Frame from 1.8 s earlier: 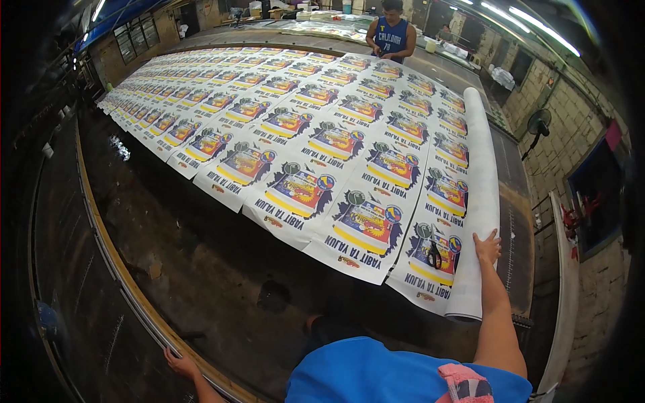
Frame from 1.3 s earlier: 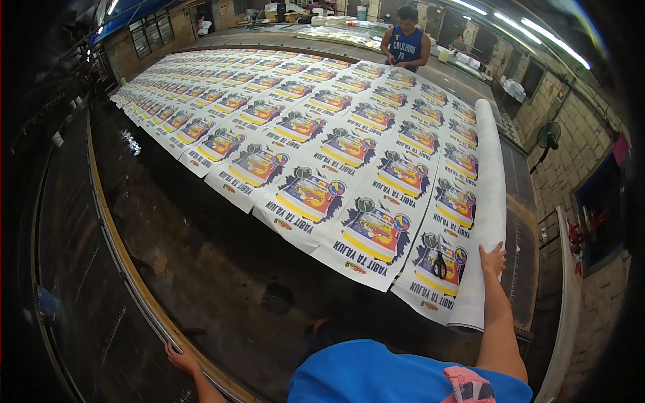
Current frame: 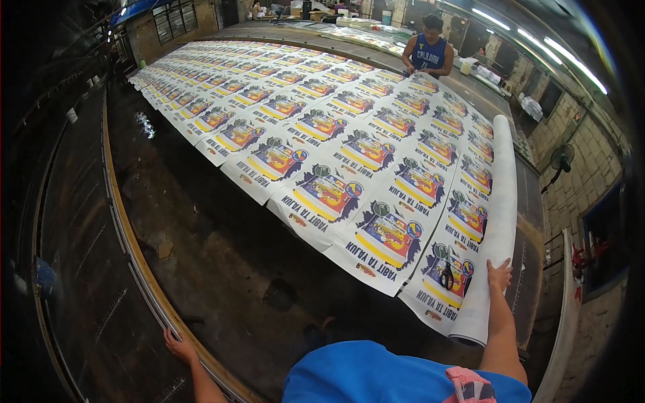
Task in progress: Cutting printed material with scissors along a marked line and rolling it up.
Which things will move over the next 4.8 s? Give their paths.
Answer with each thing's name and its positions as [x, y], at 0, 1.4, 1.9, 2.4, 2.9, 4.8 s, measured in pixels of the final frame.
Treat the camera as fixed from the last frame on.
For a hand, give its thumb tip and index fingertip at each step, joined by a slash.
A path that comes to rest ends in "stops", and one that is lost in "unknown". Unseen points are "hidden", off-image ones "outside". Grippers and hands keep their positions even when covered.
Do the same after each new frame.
right hand: [490, 263]/[511, 259] [490, 263]/[511, 259] [491, 263]/[512, 259] [491, 264]/[512, 260] [488, 251]/[513, 241] [494, 225]/[506, 215]

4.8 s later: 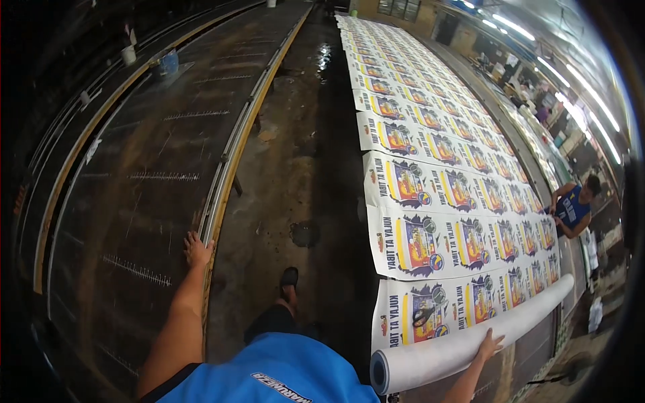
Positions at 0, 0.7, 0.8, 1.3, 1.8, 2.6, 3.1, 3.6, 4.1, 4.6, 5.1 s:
left hand: [212, 246]/[193, 236] [223, 242]/[201, 232] [222, 243]/[199, 234] [219, 242]/[199, 233] [221, 239]/[200, 234] [210, 246]/[192, 236] [206, 249]/[190, 234] [214, 169]/[199, 165] [221, 157]/[210, 157] stops
right hand: [492, 328]/[507, 333] [376, 220]/[385, 205] [318, 219]/[320, 202] [239, 230]/[235, 214] [311, 208]/[321, 191] [493, 327]/[510, 335] [490, 335]/[504, 343] [470, 342]/[489, 356] [453, 346]/[471, 368] [457, 342]/[473, 365] [457, 342]/[473, 365]

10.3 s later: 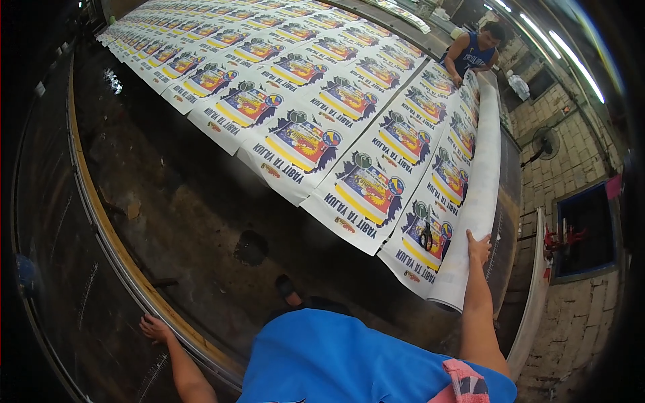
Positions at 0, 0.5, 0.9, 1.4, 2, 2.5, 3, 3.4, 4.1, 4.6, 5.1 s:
printed banner strip stack: [403, 140] [403, 140] [403, 140] [403, 140] [402, 134] [408, 120] [359, 92] [344, 103] [303, 78] [285, 77] [256, 40]
right hand: [469, 232]/[492, 235] [469, 231]/[492, 234] [469, 232]/[492, 235] [471, 236]/[489, 232] [393, 234]/[400, 229] [400, 206]/[400, 201] [344, 186]/[344, 181] [322, 203]/[341, 198] [313, 160]/[311, 162] [273, 137]/[280, 142] [251, 58]/[255, 58]

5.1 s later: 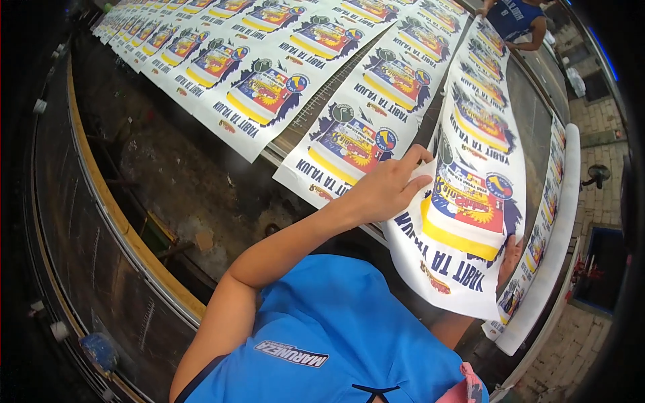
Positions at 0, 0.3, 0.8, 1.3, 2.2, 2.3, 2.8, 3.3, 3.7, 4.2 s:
printed banner strip stack: [474, 151] [447, 135] [384, 95] [393, 77] [324, 49] [316, 43] [278, 4] [271, 25] [248, 14] [228, 8]
left hand: [427, 182]/[423, 164] [368, 162]/[374, 131] [303, 150]/[300, 139] [300, 114]/[306, 111] [235, 102]/[233, 96] [233, 90]/[234, 87] [178, 40]/[181, 34] [193, 72]/[192, 67] [175, 48]/[180, 43] [159, 49]/[161, 43]
right hand: [489, 230]/[486, 218] [467, 228]/[466, 217] [379, 189]/[382, 191] [413, 168]/[410, 167] [289, 129]/[294, 128] [294, 103]/[302, 101] [223, 58]/[235, 55] [230, 95]/[237, 95] [201, 63]/[208, 63] [183, 69]/[200, 71]

